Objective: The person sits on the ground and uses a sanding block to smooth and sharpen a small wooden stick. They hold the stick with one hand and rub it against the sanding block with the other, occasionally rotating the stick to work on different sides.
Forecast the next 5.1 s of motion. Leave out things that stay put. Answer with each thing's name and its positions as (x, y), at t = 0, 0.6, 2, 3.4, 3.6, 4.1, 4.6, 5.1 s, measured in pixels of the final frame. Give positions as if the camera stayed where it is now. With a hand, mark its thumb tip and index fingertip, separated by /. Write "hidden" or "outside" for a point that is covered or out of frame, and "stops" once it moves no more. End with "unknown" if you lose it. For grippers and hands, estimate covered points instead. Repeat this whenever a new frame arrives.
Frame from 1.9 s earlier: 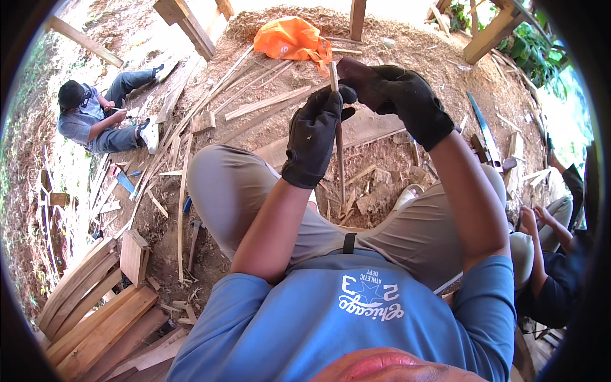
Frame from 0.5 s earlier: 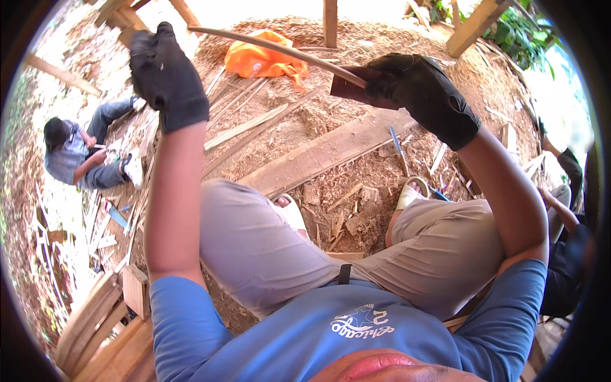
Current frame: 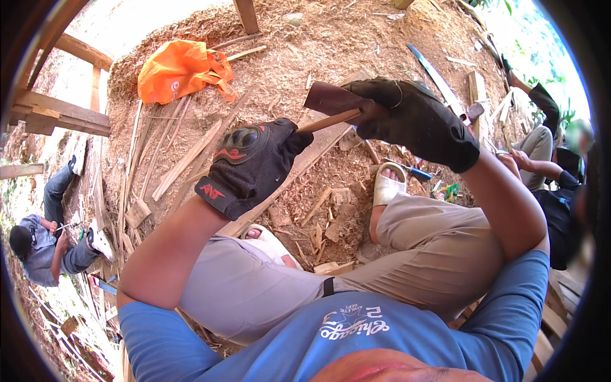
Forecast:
thin wooden stick: (298, 131) (303, 132) (289, 260) (281, 282) (286, 280) (290, 272) (291, 270) (293, 276)
folded dark red sandpaper: (336, 101) (323, 90) (315, 153) (323, 133) (299, 149) (296, 196) (308, 200) (296, 197)
left hand: (291, 143)/(289, 142) (308, 137)/(303, 156) (286, 250)/(300, 277) (271, 247)/(298, 263) (277, 246)/(307, 251) (286, 235)/(311, 233) (288, 234)/(313, 234) (290, 230)/(313, 239)
right hand: (361, 126)/(350, 104) (356, 100)/(339, 87) (350, 163)/(320, 150) (362, 141)/(326, 128) (347, 151)/(315, 137) (319, 203)/(304, 179) (307, 198)/(288, 178) (329, 207)/(286, 201)

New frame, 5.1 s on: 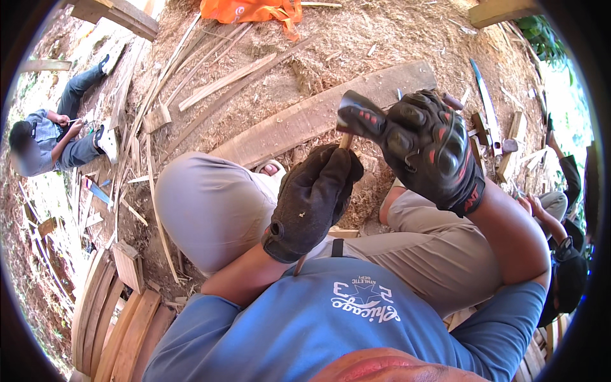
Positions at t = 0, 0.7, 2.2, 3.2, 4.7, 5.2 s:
thin wooden stick: (324, 202) (323, 210) (322, 200) (328, 198) (331, 199) (286, 184)
folded dark red sandpaper: (363, 117) (360, 118) (396, 80) (346, 110) (345, 106) (375, 90)
left hand: (341, 149)/(357, 169) (337, 165)/(344, 199) (337, 156)/(350, 180) (327, 157)/(353, 186) (332, 146)/(357, 175) (253, 131)/(301, 149)
right hand: (387, 140)/(354, 114) (394, 149)/(376, 133) (414, 104)/(417, 97) (379, 130)/(338, 100) (384, 137)/(359, 106) (399, 116)/(390, 109)

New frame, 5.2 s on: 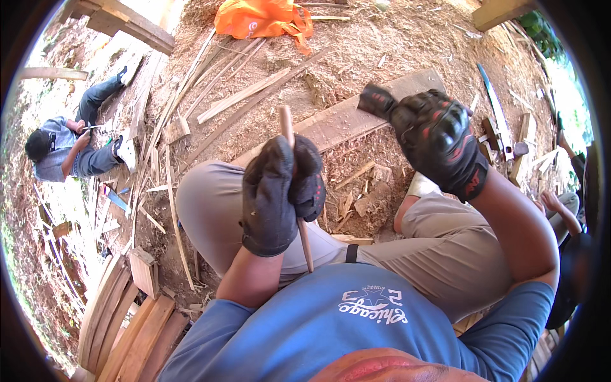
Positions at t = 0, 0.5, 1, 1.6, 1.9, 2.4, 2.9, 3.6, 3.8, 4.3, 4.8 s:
thin wooden stick: (297, 189) (324, 203) (315, 201) (309, 220) (320, 210) (334, 223) (327, 218) (319, 268) (277, 271) (275, 290) (246, 365)
folded dark red sandpaper: (378, 101) (343, 106) (385, 80) (364, 122) (368, 89) (343, 123) (389, 83) (350, 145) (420, 83) hidden (509, 146)
left hand: (266, 142)/(310, 158) (315, 148)/(345, 165) (303, 140)/(333, 166) (285, 156)/(317, 182) (314, 155)/(347, 162) (334, 168)/(359, 197) (336, 163)/(354, 170) (307, 216)/(333, 235) (214, 212)/(253, 236) (198, 258)/(231, 245) outside/(188, 379)
right hand: (403, 124)/(393, 118) (375, 137)/(359, 127) (398, 105)/(376, 80) (397, 137)/(385, 126) (398, 117)/(386, 98) (383, 161)/(368, 152) (412, 111)/(392, 93) (381, 172)/(367, 149) (449, 104)/(447, 103) unknown

